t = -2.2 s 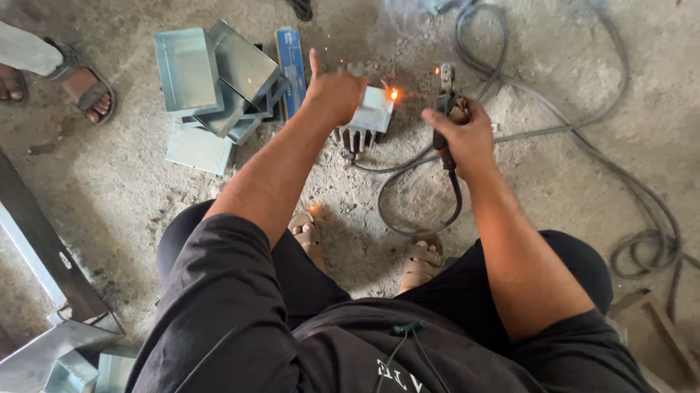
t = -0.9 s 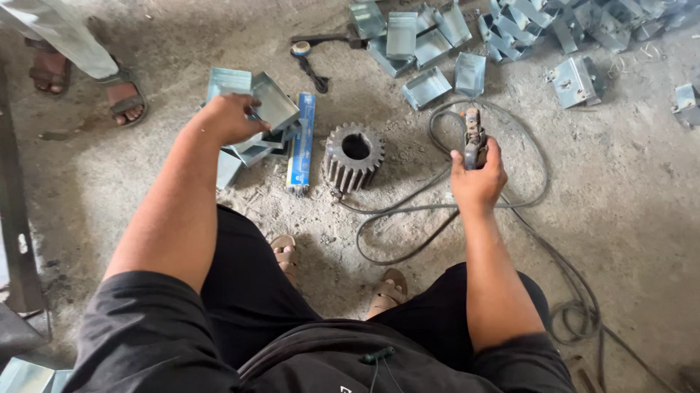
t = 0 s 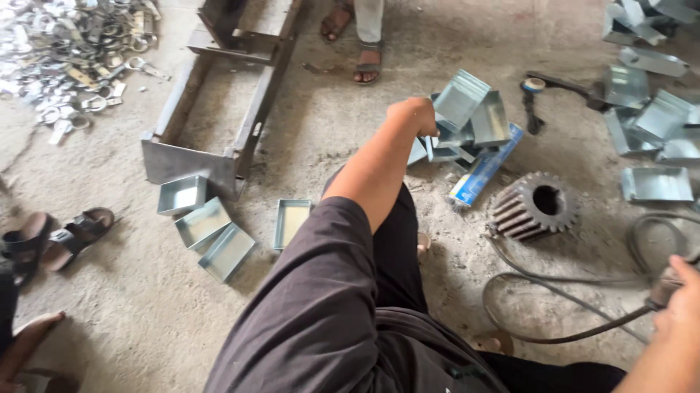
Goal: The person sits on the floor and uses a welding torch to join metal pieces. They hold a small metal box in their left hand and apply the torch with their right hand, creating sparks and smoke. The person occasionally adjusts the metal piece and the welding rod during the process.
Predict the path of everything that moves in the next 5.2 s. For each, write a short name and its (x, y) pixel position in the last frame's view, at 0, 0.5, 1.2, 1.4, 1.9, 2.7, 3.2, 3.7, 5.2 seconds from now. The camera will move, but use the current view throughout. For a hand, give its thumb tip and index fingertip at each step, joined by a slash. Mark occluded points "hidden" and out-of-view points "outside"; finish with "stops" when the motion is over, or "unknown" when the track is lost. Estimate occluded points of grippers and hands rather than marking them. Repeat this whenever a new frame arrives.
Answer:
welding electrode holder: (667, 286) outside outside outside (696, 237) (691, 217) outside outside outside
welding rod: hidden hidden hidden hidden hidden (457, 243) (547, 201) (548, 297) (651, 198)
left hand: (435, 136)/(423, 125) (401, 71)/(377, 69) (456, 184)/(451, 183) (463, 182)/(452, 181) (461, 181)/(456, 184) (443, 274)/(441, 273) (580, 184)/(568, 172) (592, 299)/(585, 293) (618, 196)/(646, 192)
right hand: (675, 254)/(672, 254) outside (696, 244)/outside (680, 247)/outside (669, 243)/outside (664, 232)/outside outside outside outside

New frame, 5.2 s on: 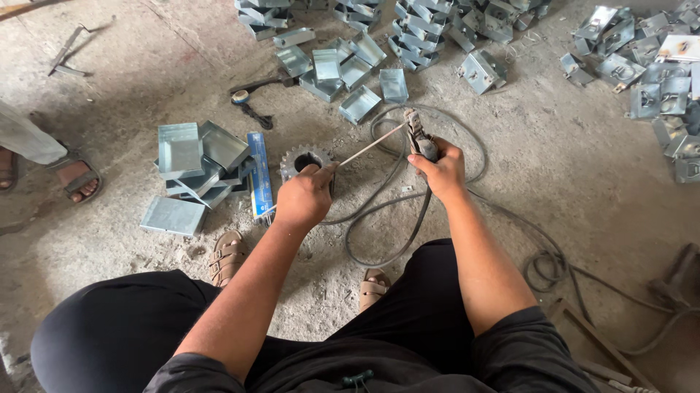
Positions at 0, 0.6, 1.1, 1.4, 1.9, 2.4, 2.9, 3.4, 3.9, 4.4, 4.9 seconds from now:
welding electrode holder: (421, 138) (403, 145) (382, 168) (381, 166) (399, 171) (398, 173) (416, 165) (422, 168) (415, 166) (407, 175) (403, 176)
welding rod: (339, 166) (316, 156) (286, 124) (293, 116) (335, 143) (359, 143) (381, 127) (385, 136) (377, 135) (377, 158) (372, 164)
small galvanized metal box: (179, 150) (179, 150) (179, 150) (179, 150) (179, 150) (168, 165) (277, 126) (306, 170) (304, 179) (309, 169) (300, 178)
left hand: (325, 178)/(335, 165) (301, 167)/(300, 161) (273, 126)/(262, 121) (273, 117)/(264, 96) (293, 152)/(290, 133) (191, 192)/(189, 192) (265, 140)/(253, 142) (281, 169)/(289, 158) (304, 182)/(292, 176) (296, 164)/(296, 162) (284, 185)/(288, 174)
right hand: (411, 156)/(415, 152) (399, 153)/(398, 134) (375, 173)/(365, 162) (374, 175)/(369, 161) (384, 177)/(391, 168) (380, 185)/(401, 180) (396, 170)/(415, 166) (402, 174)/(421, 170) (395, 175)/(417, 172) (389, 184)/(408, 179) (384, 187)/(404, 182)

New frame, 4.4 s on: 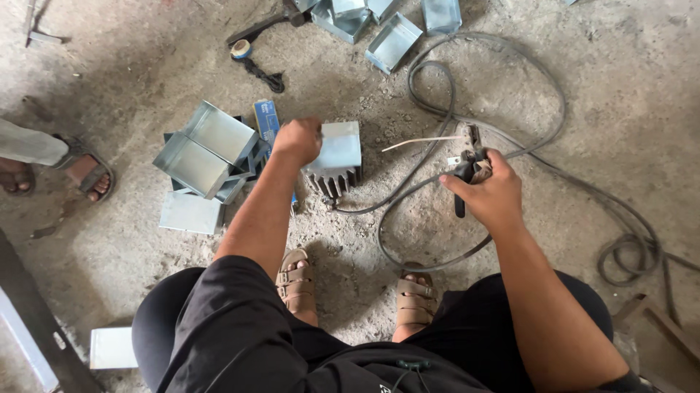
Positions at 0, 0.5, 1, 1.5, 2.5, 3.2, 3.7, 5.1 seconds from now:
welding electrode holder: (468, 162) (461, 161) (453, 183) (444, 191) (439, 187) (439, 185) (449, 174) (431, 194)
welding rod: (424, 139) (418, 147) (389, 144) (384, 149) (381, 150) (380, 148) (386, 140) (390, 159)
small galvanized metal box: (334, 146) (325, 153) (320, 149) (322, 148) (323, 147) (320, 148) (320, 150) hidden
left hand: (318, 135)/(317, 130) (307, 157)/(310, 141) (303, 154)/(299, 139) (307, 159)/(291, 138) (306, 158)/(292, 136) (302, 159)/(288, 134) (303, 160)/(288, 137) (300, 153)/(285, 132)
right hand: (443, 178)/(469, 164) (435, 180)/(462, 168) (426, 204)/(453, 163) (422, 211)/(446, 169) (415, 210)/(441, 165) (414, 208)/(439, 165) (422, 194)/(443, 172) (411, 219)/(433, 184)

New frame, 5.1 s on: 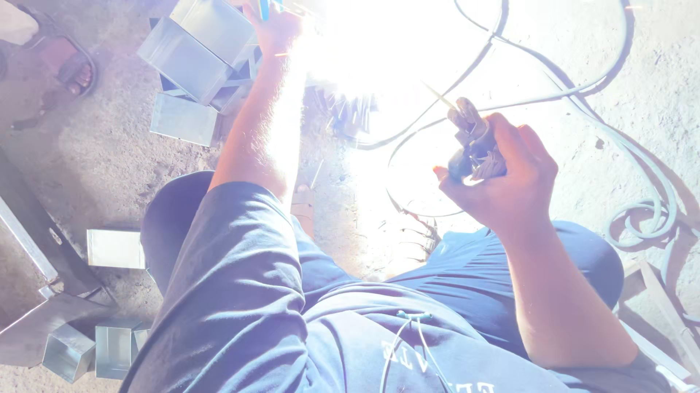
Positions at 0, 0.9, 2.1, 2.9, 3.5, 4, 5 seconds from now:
welding electrode holder: (470, 142) (479, 141) (500, 123) (489, 141) (456, 169) (450, 175) (490, 151)
welding rod: (429, 87) (416, 75) (426, 64) (417, 73) (392, 89) (389, 92) (426, 73)
right hand: (438, 168)/(477, 129) (445, 163)/(489, 115) (457, 145)/(495, 131) (450, 170)/(494, 137) (446, 187)/(466, 147) (437, 192)/(462, 151) (457, 177)/(496, 129)

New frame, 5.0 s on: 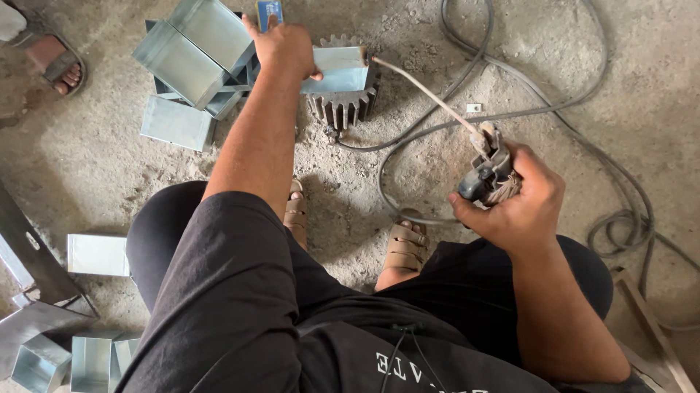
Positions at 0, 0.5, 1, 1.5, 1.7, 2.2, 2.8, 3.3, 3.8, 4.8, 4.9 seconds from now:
welding electrode holder: (486, 167) (473, 163) (476, 165) (479, 158) (472, 160) (470, 159) (517, 140) (544, 122) (512, 118) (494, 138) (493, 138)
welding rod: (427, 92) (418, 90) (421, 85) (423, 81) (415, 89) (412, 90) (463, 46) (483, 37) (453, 53) (437, 73) (437, 74)
small galvanized metal box: (336, 70) (335, 70) (333, 69) (330, 68) (331, 69) (332, 70) (328, 70) (317, 49) (341, 63) (341, 71) (340, 72)
left hand: (317, 79)/(297, 49) (317, 79)/(298, 50) (308, 70)/(287, 34) (312, 79)/(287, 39) (312, 79)/(291, 39) (312, 79)/(293, 49) (310, 79)/(289, 46) (324, 105)/(323, 81) (323, 68)/(326, 37) (322, 72)/(325, 52) (322, 72)/(325, 50)
right hand: (454, 191)/(491, 146) (446, 185)/(480, 144) (445, 189)/(468, 152) (445, 180)/(476, 145) (443, 184)/(473, 145) (438, 185)/(471, 141) (470, 162)/(511, 129) (519, 126)/(543, 115) (475, 137)/(514, 114) (458, 157)/(499, 120) (457, 156)/(497, 120)

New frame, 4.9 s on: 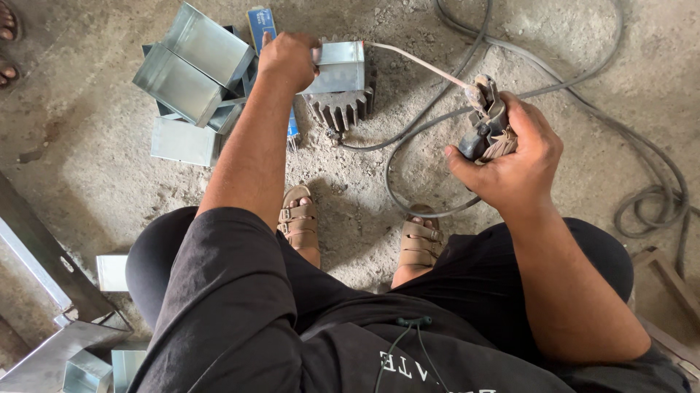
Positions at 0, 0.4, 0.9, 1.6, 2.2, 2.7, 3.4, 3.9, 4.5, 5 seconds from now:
welding electrode holder: (487, 121) (488, 121) (519, 105) (496, 107) (493, 108) (524, 103) (534, 106) (516, 114) (506, 128) (506, 127)
welding rod: (421, 62) (428, 65) (458, 31) (430, 50) (435, 52) (474, 31) (479, 34) (450, 56) (433, 74) (432, 74)
small galvanized metal box: (334, 68) (333, 70) (333, 64) (337, 64) (339, 65) (339, 71) (315, 69) (344, 71) stops
left hand: (316, 71)/(316, 48) (314, 68)/(310, 48) (312, 66)/(315, 42) (315, 68)/(320, 41) (314, 64)/(320, 49) (313, 86)/(322, 69) (297, 69)/(288, 76) (325, 75)/(331, 47) (317, 71)/(322, 64) (314, 72)/(322, 65)
right hand: (451, 145)/(489, 102) (454, 146)/(495, 104) (471, 124)/(514, 83) (459, 131)/(497, 91) (465, 130)/(497, 96) (480, 123)/(526, 93) (482, 124)/(534, 95) (473, 135)/(516, 102) (471, 155)/(510, 109) (476, 153)/(512, 114)

